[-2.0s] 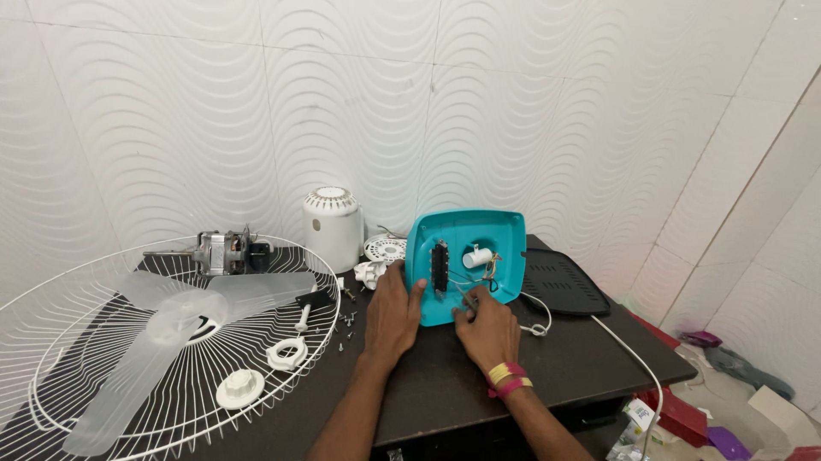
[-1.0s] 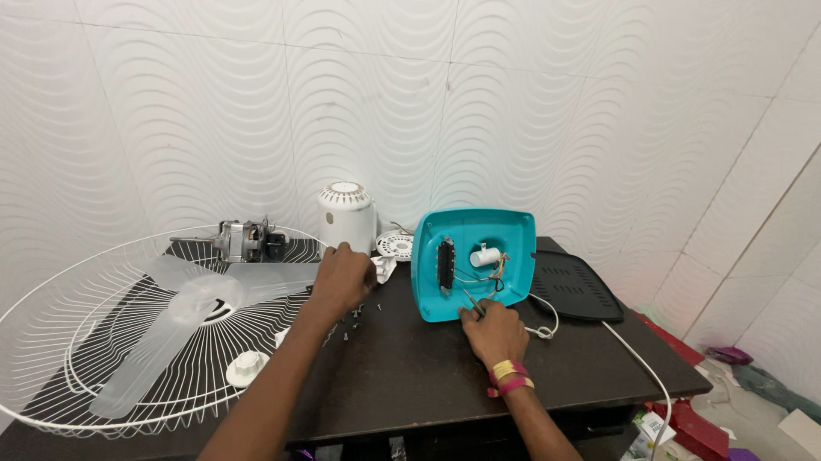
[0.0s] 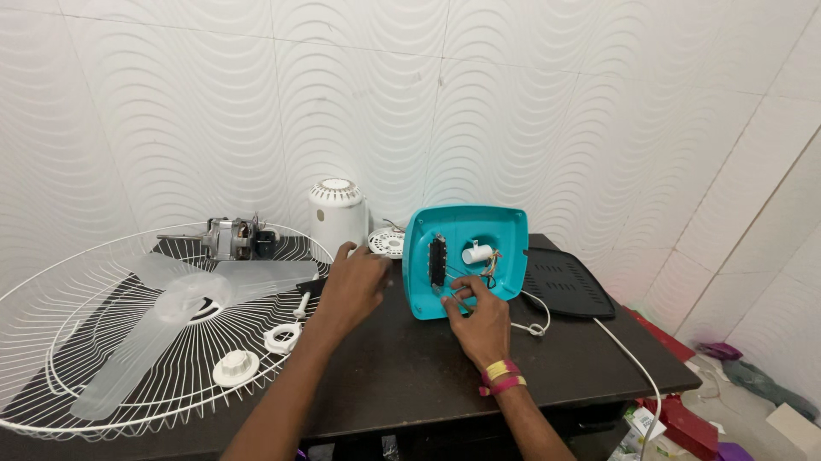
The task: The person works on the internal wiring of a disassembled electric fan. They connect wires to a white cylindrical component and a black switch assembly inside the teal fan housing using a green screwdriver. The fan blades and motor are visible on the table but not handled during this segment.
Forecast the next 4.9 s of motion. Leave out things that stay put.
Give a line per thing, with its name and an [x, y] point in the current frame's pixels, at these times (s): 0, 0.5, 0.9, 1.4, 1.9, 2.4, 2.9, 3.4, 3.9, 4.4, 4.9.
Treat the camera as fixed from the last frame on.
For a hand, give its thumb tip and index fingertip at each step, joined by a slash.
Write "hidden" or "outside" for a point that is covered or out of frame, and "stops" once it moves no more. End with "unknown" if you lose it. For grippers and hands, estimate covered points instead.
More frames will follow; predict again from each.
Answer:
left hand: [386, 283]/[381, 280] [433, 293]/[428, 294] [416, 282]/[414, 277] [433, 285]/[410, 258] [436, 288]/[415, 262] [438, 290]/[420, 262] [440, 291]/[423, 266] [443, 292]/[426, 269] [441, 288]/[426, 268] [439, 285]/[425, 269] [437, 280]/[424, 269]
right hand: [443, 298]/[454, 286] [438, 301]/[439, 286] [449, 293]/[450, 287] [447, 295]/[450, 290] [446, 295]/[448, 291] [448, 296]/[453, 292] [450, 296]/[455, 295] [446, 295]/[455, 302] [446, 300]/[455, 296] [446, 294]/[457, 310] [447, 294]/[455, 296]

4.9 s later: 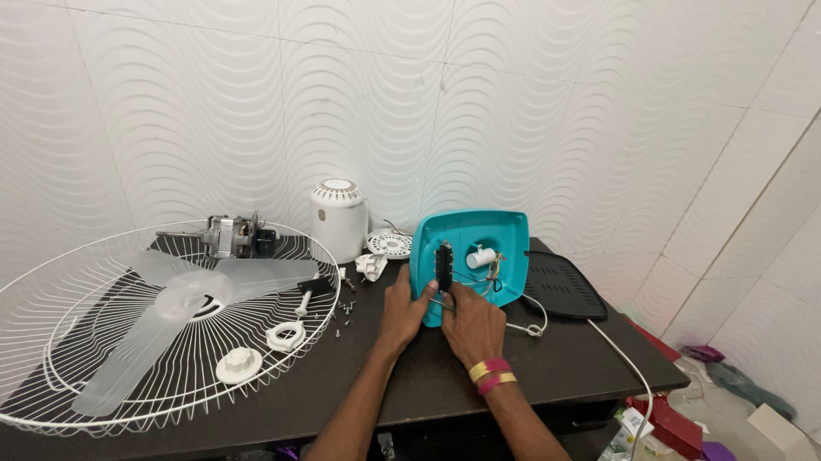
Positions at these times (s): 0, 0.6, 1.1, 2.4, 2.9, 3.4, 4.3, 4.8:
green screwdriver: [444, 305] [480, 296] [482, 291] [462, 311] [466, 314] [464, 313] [461, 305] [459, 304]
left hand: [435, 281]/[422, 270] [435, 290]/[423, 272] [446, 293]/[426, 270] stops
right hand: [445, 294]/[454, 297] [469, 303]/[488, 292] [490, 305]/[489, 290] [470, 325]/[469, 311] [470, 316]/[481, 315] [463, 315]/[479, 317] [464, 312]/[483, 318] [465, 314]/[476, 305]

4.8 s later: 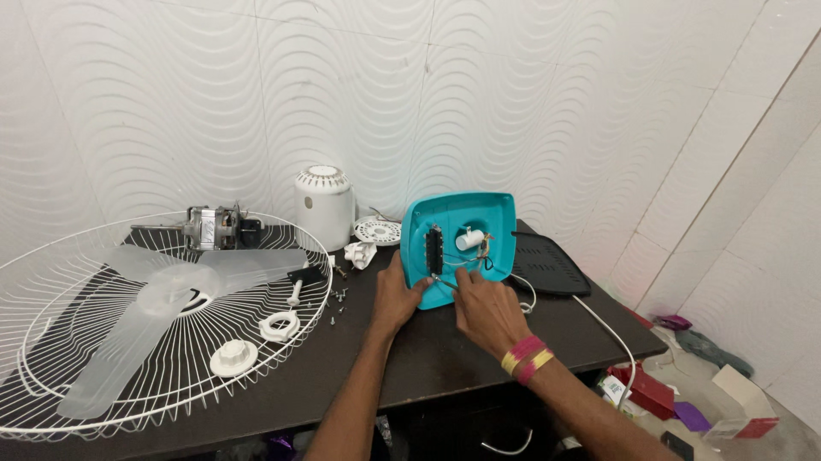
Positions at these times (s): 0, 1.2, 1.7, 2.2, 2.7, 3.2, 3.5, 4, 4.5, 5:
green screwdriver: [448, 284] [445, 284] [440, 283] [439, 287] [441, 287] [446, 303] [440, 309] [445, 313] stops
left hand: [432, 279]/[414, 254] [423, 280]/[413, 256] [417, 282]/[411, 257] [414, 282]/[410, 255] [415, 282]/[409, 256] [406, 279]/[392, 255] [404, 267]/[389, 252] [406, 274]/[390, 257] [402, 268]/[390, 250] [408, 276]/[393, 242]
right hand: [454, 294]/[465, 284] [452, 289]/[464, 290] [452, 290]/[463, 296] [449, 290]/[442, 299] [456, 293]/[451, 305] [446, 317]/[450, 309] [441, 324]/[445, 316] [438, 322]/[443, 317] [447, 315]/[453, 300] [459, 294]/[487, 263]

